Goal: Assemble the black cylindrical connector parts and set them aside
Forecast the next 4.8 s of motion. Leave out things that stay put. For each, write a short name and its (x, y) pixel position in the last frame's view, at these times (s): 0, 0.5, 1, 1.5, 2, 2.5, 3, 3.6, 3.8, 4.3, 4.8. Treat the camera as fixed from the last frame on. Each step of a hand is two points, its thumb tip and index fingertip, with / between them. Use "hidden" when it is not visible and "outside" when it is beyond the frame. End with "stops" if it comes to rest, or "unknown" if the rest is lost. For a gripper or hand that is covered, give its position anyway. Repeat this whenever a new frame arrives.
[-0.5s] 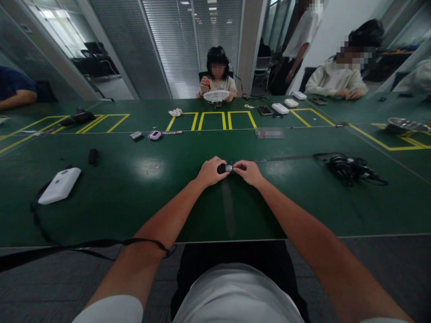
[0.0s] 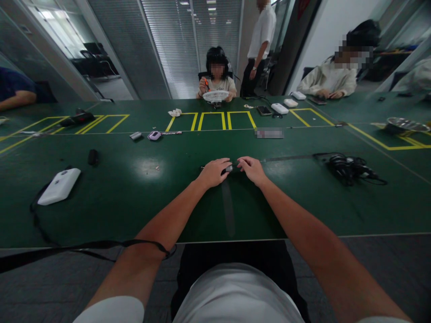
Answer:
black cylindrical connector with silver tip and wrapped cable: (222, 170) (219, 170) (134, 168) hidden hidden (104, 173) (100, 180) stops
left hand: (228, 173)/(232, 165) (225, 172)/(227, 166) (142, 167)/(139, 164) unknown
right hand: (240, 160)/(237, 161) (239, 162)/(236, 164) (239, 164)/(235, 165) (239, 165)/(235, 166) (238, 165)/(234, 166) (238, 166)/(234, 168) (238, 166)/(234, 166) (242, 166)/(235, 164) (242, 167)/(236, 164) (245, 165)/(238, 163) (315, 157)/(325, 150)

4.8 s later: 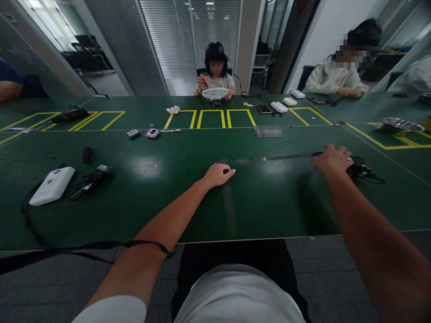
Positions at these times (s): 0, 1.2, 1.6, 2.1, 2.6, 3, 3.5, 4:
black cylindrical connector with silver tip and wrapped cable: (340, 165) (292, 131) (242, 152) (249, 156) (234, 160) (231, 161) (236, 167) (240, 171)
left hand: (236, 170)/(230, 177) (233, 168)/(233, 170) (240, 169)/(244, 160) (244, 180)/(249, 161) (243, 169)/(240, 160) (237, 169)/(235, 162) (238, 177)/(240, 173) (240, 182)/(242, 176)
right hand: (316, 156)/(326, 149) (286, 138)/(293, 121) (241, 160)/(239, 142) (244, 161)/(248, 144) (232, 166)/(233, 150) (240, 161)/(234, 156) (245, 162)/(242, 153) (246, 170)/(236, 162)

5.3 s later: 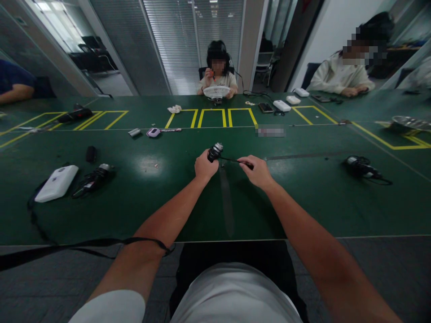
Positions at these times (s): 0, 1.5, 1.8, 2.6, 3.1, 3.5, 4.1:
black cylindrical connector with silver tip and wrapped cable: (213, 154) (237, 175) (236, 172) (230, 166) (233, 167) (233, 168) (229, 166)
left hand: (214, 160)/(214, 152) (232, 179)/(238, 171) (230, 177)/(236, 168) (229, 172)/(231, 159) (236, 174)/(237, 157) (234, 172)/(236, 163) (231, 170)/(232, 162)
right hand: (240, 164)/(237, 162) (240, 164)/(241, 161) (239, 162)/(238, 165) (234, 169)/(234, 170) (233, 168)/(238, 172) (231, 170)/(237, 174) (232, 170)/(231, 169)

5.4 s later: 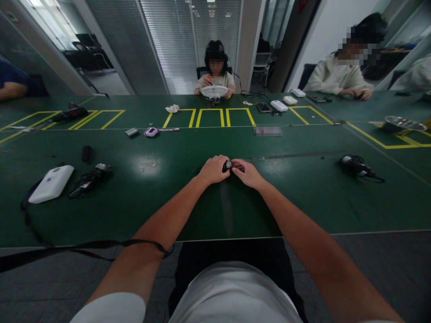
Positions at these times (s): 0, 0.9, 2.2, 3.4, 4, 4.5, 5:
small black connector part: (321, 157) (321, 157) (321, 157) (320, 155) (238, 151) (239, 164) (232, 166)
right hand: (233, 169)/(230, 162) (234, 170)/(230, 164) (278, 154)/(275, 148) (317, 154)/(317, 156) (241, 154)/(239, 153) (240, 165)/(239, 165) (235, 168)/(233, 168)

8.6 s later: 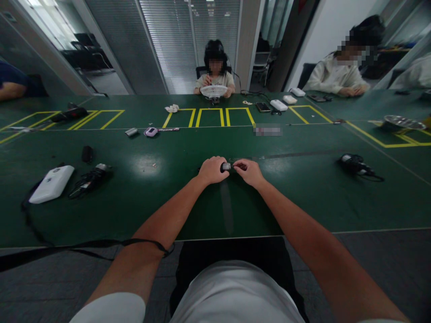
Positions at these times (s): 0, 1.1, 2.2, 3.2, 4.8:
black cylindrical connector with silver tip and wrapped cable: (222, 167) (223, 167) (222, 169) (129, 165) (110, 168)
left hand: (227, 171)/(226, 165) (227, 172)/(226, 165) (228, 171)/(235, 163) (139, 164)/(134, 162) (130, 163)/(121, 161)

